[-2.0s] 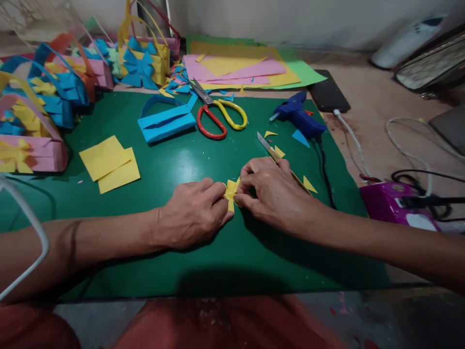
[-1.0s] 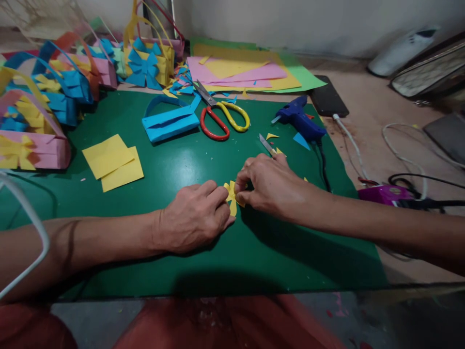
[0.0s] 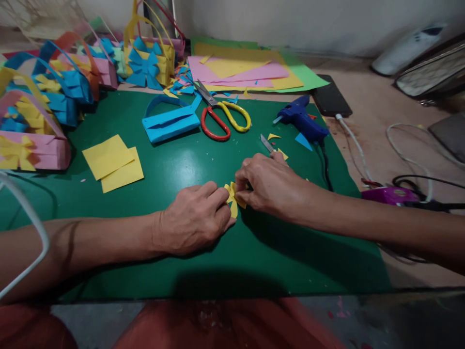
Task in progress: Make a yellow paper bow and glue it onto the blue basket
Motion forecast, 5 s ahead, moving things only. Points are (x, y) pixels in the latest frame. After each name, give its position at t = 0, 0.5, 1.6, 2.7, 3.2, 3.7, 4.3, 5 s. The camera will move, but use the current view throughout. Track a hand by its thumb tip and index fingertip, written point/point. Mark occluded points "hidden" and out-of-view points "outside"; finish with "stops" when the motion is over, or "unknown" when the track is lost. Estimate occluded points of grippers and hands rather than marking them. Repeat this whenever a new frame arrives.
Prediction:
yellow paper bow: (232, 198) (232, 198) (236, 196) (238, 191) (240, 190) (241, 187) (242, 186) (235, 189)
left hand: (236, 217)/(222, 211) (235, 216)/(223, 211) (236, 219)/(225, 213) (236, 204)/(229, 206) (239, 202)/(232, 203) (242, 206)/(234, 204) (239, 195)/(239, 197) (240, 210)/(231, 210)
right hand: (248, 190)/(250, 203) (248, 190)/(248, 202) (256, 186)/(260, 195) (260, 210)/(257, 210) (258, 203)/(258, 208) (253, 206)/(250, 202) (257, 193)/(252, 199) (245, 194)/(245, 200)

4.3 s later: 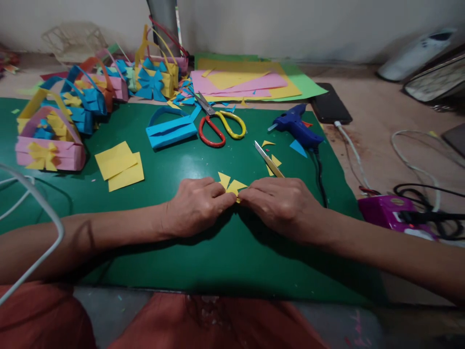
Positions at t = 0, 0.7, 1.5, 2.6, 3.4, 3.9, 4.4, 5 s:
left hand: (228, 197)/(229, 199) (227, 210)/(221, 211) (222, 213)/(217, 215) (224, 217)/(219, 214) (223, 218)/(221, 212) (227, 222)/(226, 205) (228, 222)/(224, 208) (227, 223)/(224, 208)
right hand: (244, 195)/(242, 201) (235, 196)/(235, 202) (238, 195)/(242, 207) (238, 191)/(242, 204) (238, 191)/(243, 204) (237, 191)/(242, 203) (242, 185)/(250, 197) (240, 187)/(239, 191)

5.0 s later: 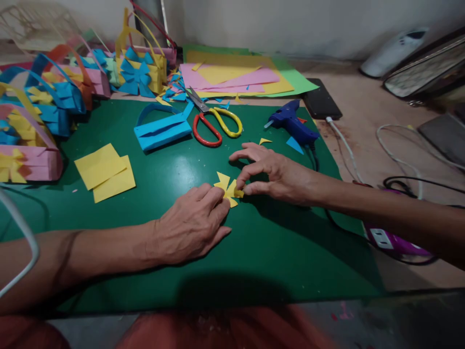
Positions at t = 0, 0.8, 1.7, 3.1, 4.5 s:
left hand: (230, 228)/(224, 212) (229, 229)/(226, 209) (229, 229)/(228, 207) (230, 226)/(228, 206) (237, 235)/(231, 205)

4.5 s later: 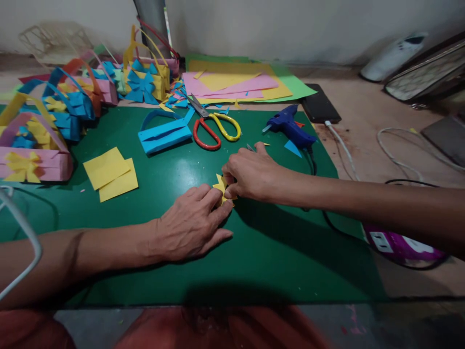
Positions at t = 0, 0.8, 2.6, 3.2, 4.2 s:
blue hot glue gun: (288, 125) (288, 125) hidden (279, 192) (277, 191)
right hand: (231, 191)/(234, 190) (229, 172)/(244, 176) unknown

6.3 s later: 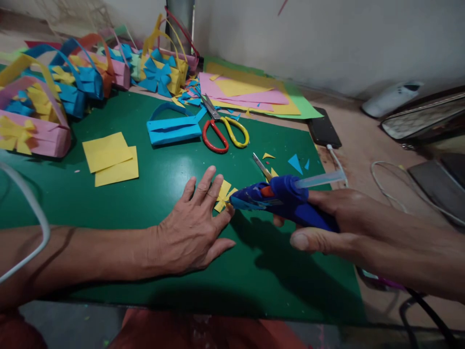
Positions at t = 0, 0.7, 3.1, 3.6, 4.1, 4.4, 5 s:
blue hot glue gun: (284, 198) (284, 194) (280, 192) (283, 190) (284, 192) (320, 186) (313, 135)

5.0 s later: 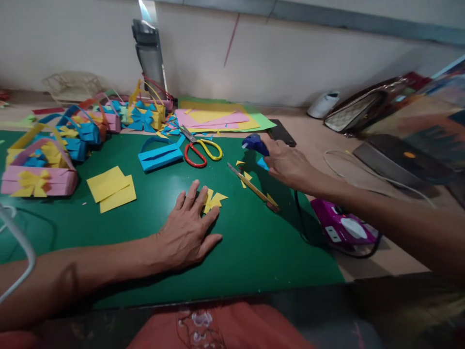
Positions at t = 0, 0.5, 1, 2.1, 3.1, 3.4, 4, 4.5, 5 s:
yellow paper bow: (213, 201) (213, 201) (210, 201) (220, 209) (225, 212) (221, 207) (210, 189) (214, 202) (215, 207)
blue hot glue gun: (256, 144) (253, 160) stops
left hand: (219, 236)/(218, 210) (218, 236)/(218, 209) (220, 250)/(213, 240) (207, 212)/(202, 207) (208, 202)/(208, 203) (207, 197)/(211, 194) (213, 188)/(214, 198) (218, 199)/(219, 208) (215, 209)/(216, 219)
right hand: (268, 158)/(260, 143) (239, 182)/(234, 177) (227, 189)/(216, 186) (218, 196)/(209, 198) (226, 203)/(224, 208) (221, 198)/(225, 198) (214, 181)/(222, 187) (215, 191)/(212, 189) (218, 193)/(215, 198)

